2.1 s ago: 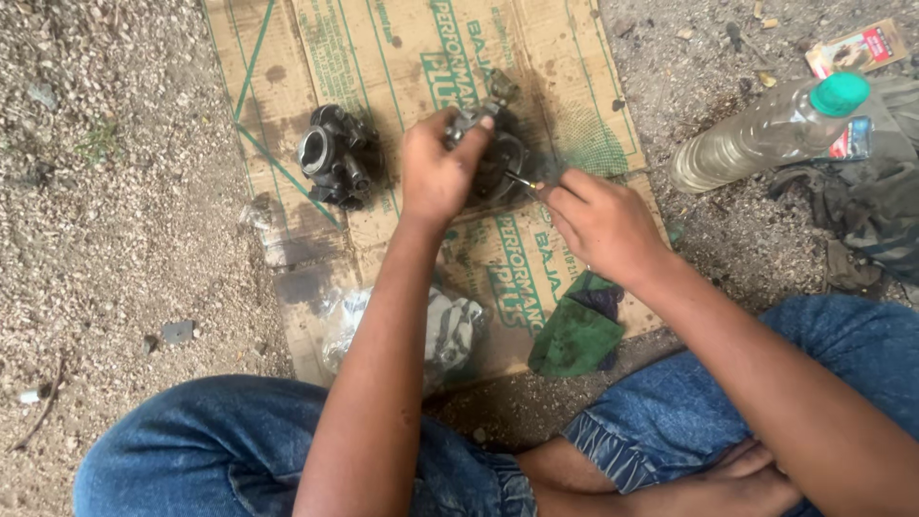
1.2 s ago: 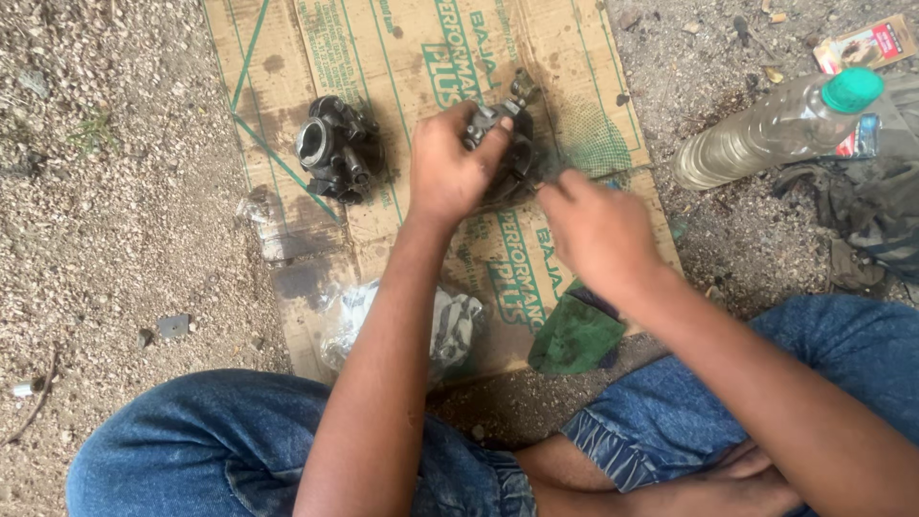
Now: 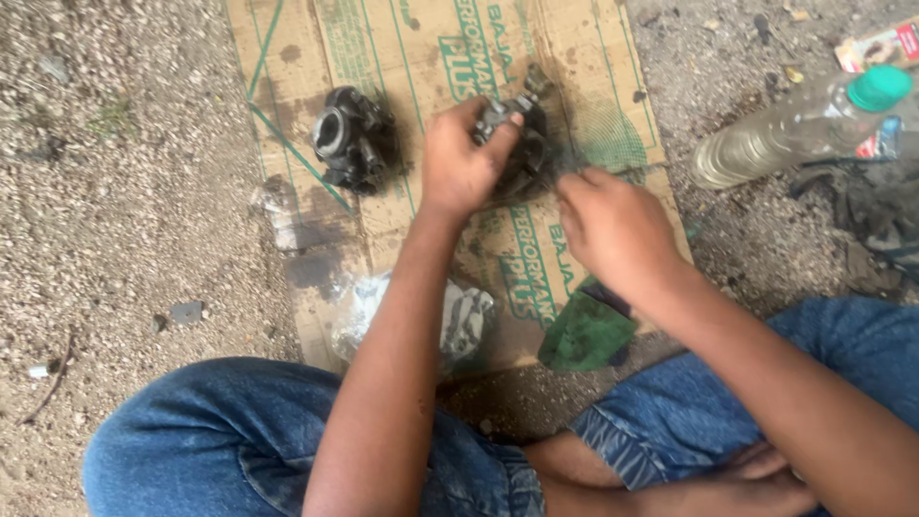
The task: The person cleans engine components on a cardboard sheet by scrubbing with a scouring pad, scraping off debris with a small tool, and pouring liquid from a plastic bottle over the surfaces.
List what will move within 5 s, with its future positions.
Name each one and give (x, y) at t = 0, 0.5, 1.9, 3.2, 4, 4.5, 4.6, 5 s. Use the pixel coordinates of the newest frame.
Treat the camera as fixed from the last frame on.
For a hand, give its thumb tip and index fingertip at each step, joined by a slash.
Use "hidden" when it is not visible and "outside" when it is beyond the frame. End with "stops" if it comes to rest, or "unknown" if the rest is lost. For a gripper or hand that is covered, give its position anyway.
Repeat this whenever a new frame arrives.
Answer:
round grey metal carburetor body: (515, 141) (514, 141) (539, 144) (536, 140) (530, 138) (526, 139) (534, 140) (533, 142)
left hand: (515, 115)/(497, 124) (513, 115)/(491, 126) (541, 130)/(520, 134) (537, 124)/(513, 135) (534, 122)/(511, 140) (527, 123)/(506, 135) (530, 123)/(505, 133) (533, 129)/(508, 138)
right hand: (569, 208)/(568, 193) (573, 212)/(575, 193) (565, 209)/(573, 207) (570, 202)/(571, 203) (567, 203)/(572, 204) (566, 205)/(569, 207) (542, 215)/(538, 209) (564, 219)/(565, 230)

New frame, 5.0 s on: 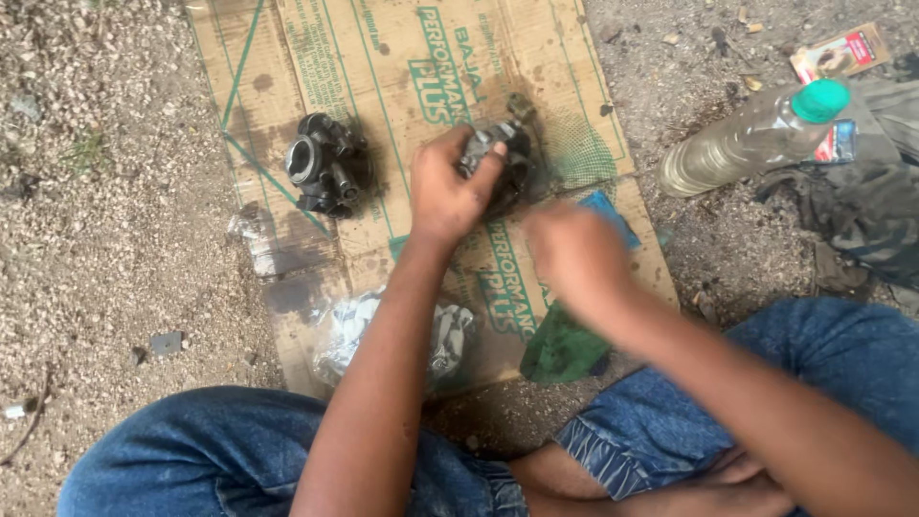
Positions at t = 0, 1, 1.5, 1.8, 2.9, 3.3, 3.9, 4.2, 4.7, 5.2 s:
round grey metal carburetor body: (500, 159) outside outside (448, 139) (441, 149) (448, 155) (465, 150) (478, 153) (476, 148) (487, 140)
small yellow-handled screwdriver: hidden hidden hidden (540, 253) (473, 211) stops
clear plastic bottle with teal cap: (750, 141) (750, 141) (750, 141) (750, 141) (789, 123) (744, 105) (563, 290) (578, 289) stops
left hand: (498, 147)/(476, 156) (751, 43)/outside (601, 7)/outside (421, 123)/(401, 120) (405, 130)/(402, 128) (412, 117)/(425, 129) (441, 103)/(446, 134) (452, 106)/(448, 122) (445, 105)/(451, 128) (438, 104)/(468, 120)
right hand: (537, 233)/(539, 243) (887, 170)/(881, 158) outside (526, 258)/(517, 231) (756, 112)/(772, 127) (703, 151)/(756, 94) (558, 275)/(554, 232) (568, 255)/(573, 236) (568, 254)/(556, 237) (570, 251)/(548, 255)

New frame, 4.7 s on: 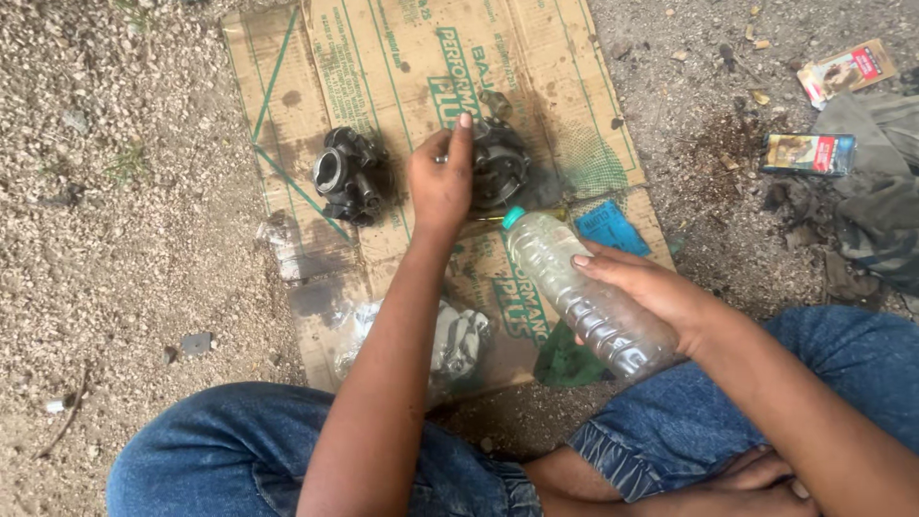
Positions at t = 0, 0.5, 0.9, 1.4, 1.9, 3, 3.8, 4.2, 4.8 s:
left hand: (465, 120)/(469, 142) (458, 120)/(485, 134) (459, 121)/(482, 133) (458, 117)/(477, 122) (466, 119)/(479, 128) (480, 110)/(452, 122) (483, 114)/(456, 120) (484, 114)/(456, 118) (495, 107)/(485, 117)
right hand: (582, 261)/(570, 246) (584, 258)/(562, 263) (584, 254)/(561, 253) (586, 249)/(564, 250) (592, 247)/(568, 242) (583, 271)/(575, 236) (585, 266)/(567, 248) (586, 265)/(576, 246) (585, 263)/(568, 246)

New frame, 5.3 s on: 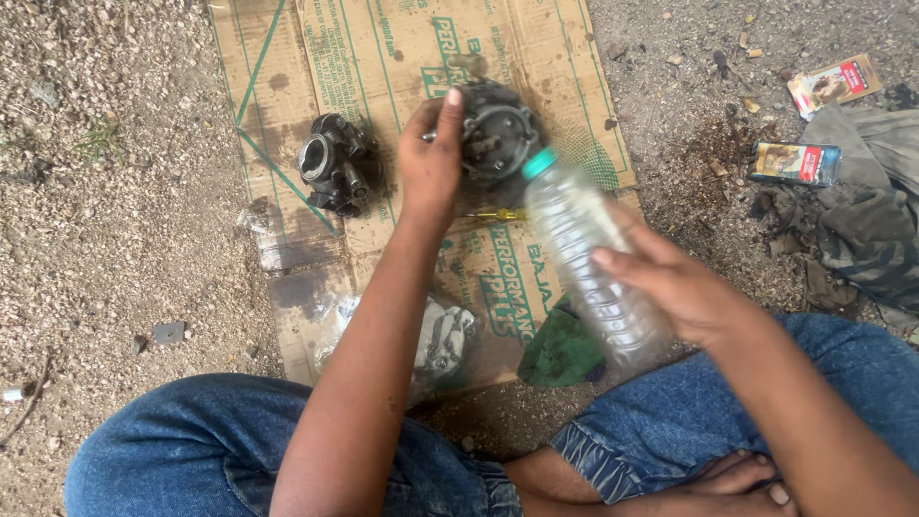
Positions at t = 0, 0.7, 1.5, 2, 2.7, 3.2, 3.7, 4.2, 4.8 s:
round grey metal carburetor body: (491, 136) (483, 136) (495, 153) stops
small yellow-handled screwdriver: (500, 215) (500, 215) (555, 181) (539, 195) (521, 197) (540, 178) (546, 169) (547, 170) (538, 165)
clear plastic bottle with teal cap: (596, 261) (761, 163) stops
left hand: (453, 95)/(459, 101) (442, 90)/(447, 99) (460, 113)/(466, 117) (459, 124)/(465, 129) (478, 134)/(459, 129) (477, 132)/(460, 129) (476, 138)/(468, 136) stops
right hand: (604, 253)/(604, 201) (731, 179)/(880, 129) (584, 205)/(574, 186) (539, 216)/(535, 191) (532, 208)/(527, 189) (550, 192)/(539, 181) (567, 185)/(561, 168) (565, 193)/(560, 169) (562, 180)/(557, 162)

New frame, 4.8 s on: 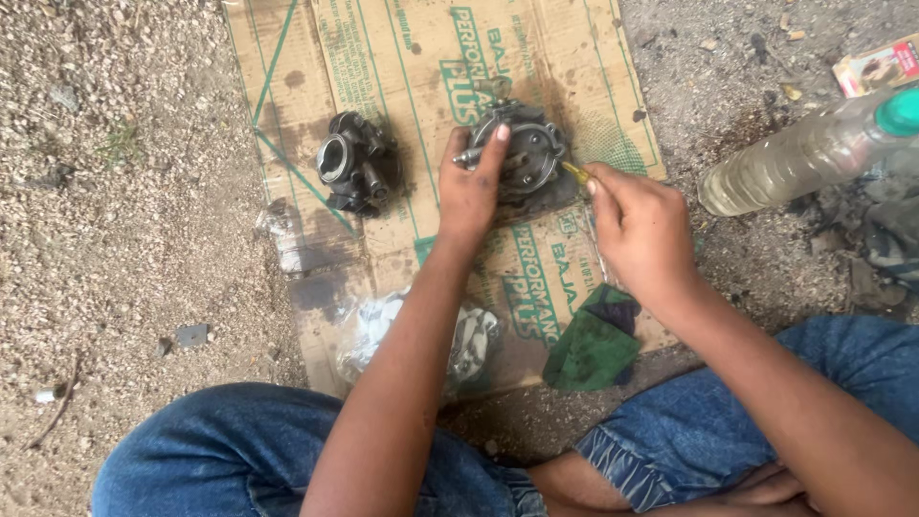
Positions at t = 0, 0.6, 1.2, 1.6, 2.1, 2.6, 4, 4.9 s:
round grey metal carburetor body: (520, 154) (518, 154) (523, 152) (522, 152) (522, 151) (521, 150) (542, 156) (534, 156)
small yellow-handled screwdriver: (577, 172) (574, 178) (576, 175) (554, 201) (555, 195) (571, 185) (594, 187) (589, 201)
left hand: (501, 131)/(496, 134) (500, 133)/(493, 135) (500, 133)/(494, 135) (504, 126)/(498, 128) (502, 131)/(495, 132) (498, 136)/(488, 135) (551, 148)/(517, 138) (540, 140)/(513, 128)
right hand: (593, 180)/(587, 161) (589, 186)/(581, 169) (591, 186)/(579, 172) (565, 206)/(557, 188) (573, 207)/(555, 204) (588, 208)/(577, 196) (614, 192)/(603, 184) (606, 206)/(594, 197)

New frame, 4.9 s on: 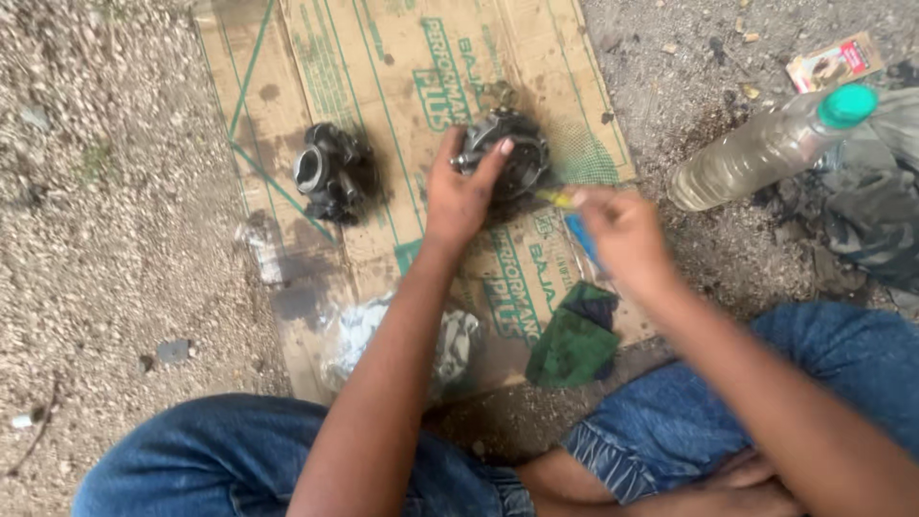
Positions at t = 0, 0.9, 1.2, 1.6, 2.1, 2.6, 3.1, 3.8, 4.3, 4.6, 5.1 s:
round grey metal carburetor body: (504, 155) (494, 151) (489, 139) (504, 159) (520, 182) (526, 179) (535, 175) (533, 166) stops
small yellow-handled screwdriver: (563, 198) (560, 187) (564, 142) (578, 129) (564, 185) (572, 189) (549, 190) (576, 205) (566, 190) (558, 191) (574, 200)
left hand: (512, 141)/(486, 129) (479, 114)/(452, 120) (466, 80)/(477, 129) (500, 99)/(476, 122) (495, 108)/(501, 96) (458, 123)/(445, 131) (501, 174)/(469, 147) (504, 172)/(461, 153) (503, 166)/(463, 158) stops
right hand: (580, 203)/(568, 194) (576, 193)/(564, 178) (579, 152)/(567, 128) (589, 141)/(580, 117) (561, 196)/(550, 179) (568, 199)/(558, 184) (570, 214)/(554, 196) (574, 217)/(556, 198) (563, 204)/(546, 189) (558, 204)/(543, 185) (571, 215)/(553, 199)

